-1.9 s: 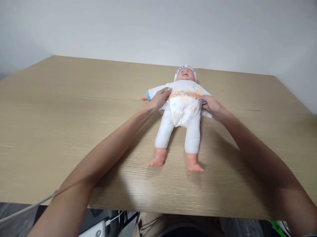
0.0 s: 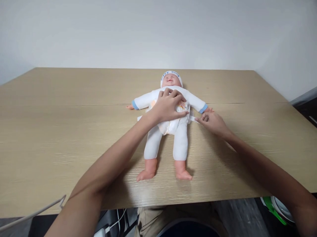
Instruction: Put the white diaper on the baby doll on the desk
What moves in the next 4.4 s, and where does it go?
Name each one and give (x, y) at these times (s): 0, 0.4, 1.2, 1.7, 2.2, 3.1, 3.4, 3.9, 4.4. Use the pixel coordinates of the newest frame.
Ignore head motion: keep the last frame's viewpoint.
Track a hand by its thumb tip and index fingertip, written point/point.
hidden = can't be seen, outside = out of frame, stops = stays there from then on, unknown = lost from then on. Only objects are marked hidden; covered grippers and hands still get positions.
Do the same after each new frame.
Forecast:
white diaper with orange print: (172, 120) (171, 120) (170, 121) (168, 116) (171, 117) (170, 117) (169, 120) (169, 120) (163, 119)
left hand: (187, 113)/(184, 104) (187, 116)/(185, 104) (184, 114)/(184, 92) (153, 109)/(154, 102) (147, 118)/(141, 118) (161, 101)/(152, 109) (164, 109)/(156, 106) (165, 110)/(160, 104) (159, 113)/(154, 106)
right hand: (195, 119)/(203, 122) (188, 103)/(199, 109) (182, 108)/(177, 102) (184, 109)/(174, 100) (154, 100)/(151, 97) (160, 93)/(170, 102) (156, 99)/(164, 103) (158, 104)/(165, 106) (166, 107)/(162, 105)

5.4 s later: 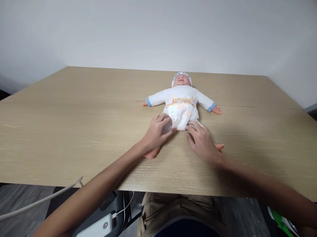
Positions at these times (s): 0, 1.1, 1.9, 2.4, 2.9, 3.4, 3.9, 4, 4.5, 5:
left hand: (176, 128)/(171, 130) (175, 127)/(169, 121) (175, 130)/(169, 123) (173, 126)/(166, 122) (175, 126)/(172, 123) (172, 126)/(168, 123) (172, 127)/(171, 126) (171, 125)/(171, 124) (168, 120)/(168, 123) (166, 121)/(163, 122)
right hand: (189, 133)/(183, 131) (187, 131)/(189, 131) (188, 131)/(190, 132) (188, 131)/(189, 131) (188, 131)/(189, 131) (188, 129)/(190, 129) (187, 130)/(190, 132) (187, 130)/(191, 131) (190, 123)/(195, 129) (192, 129)/(196, 128)

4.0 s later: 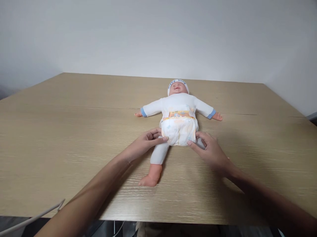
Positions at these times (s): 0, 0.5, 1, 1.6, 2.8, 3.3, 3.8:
white diaper with orange print: (179, 128) (179, 128) (179, 128) (179, 127) outside outside outside
baby doll in white outfit: (179, 118) (179, 118) (179, 118) (179, 118) (235, 208) outside outside
left hand: (170, 138)/(170, 135) (167, 132)/(167, 135) (165, 132)/(161, 132) (149, 121)/(151, 126) (170, 213)/(154, 202) outside unknown
right hand: (188, 141)/(192, 143) (191, 135)/(196, 141) (193, 141)/(197, 139) (206, 124)/(202, 118) (241, 152)/(221, 128) outside outside

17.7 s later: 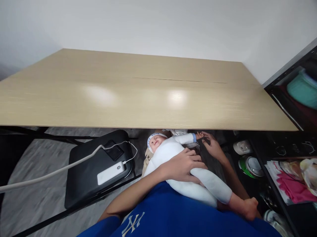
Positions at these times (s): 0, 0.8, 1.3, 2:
baby doll in white outfit: (177, 163) (176, 168) (179, 142) (175, 111)
left hand: (205, 184)/(207, 171) (156, 173)/(152, 164) (153, 139)/(148, 124) (157, 99)/(157, 94)
right hand: (201, 139)/(199, 132) (178, 141)/(175, 141) (195, 118)/(194, 117) (193, 101)/(193, 99)

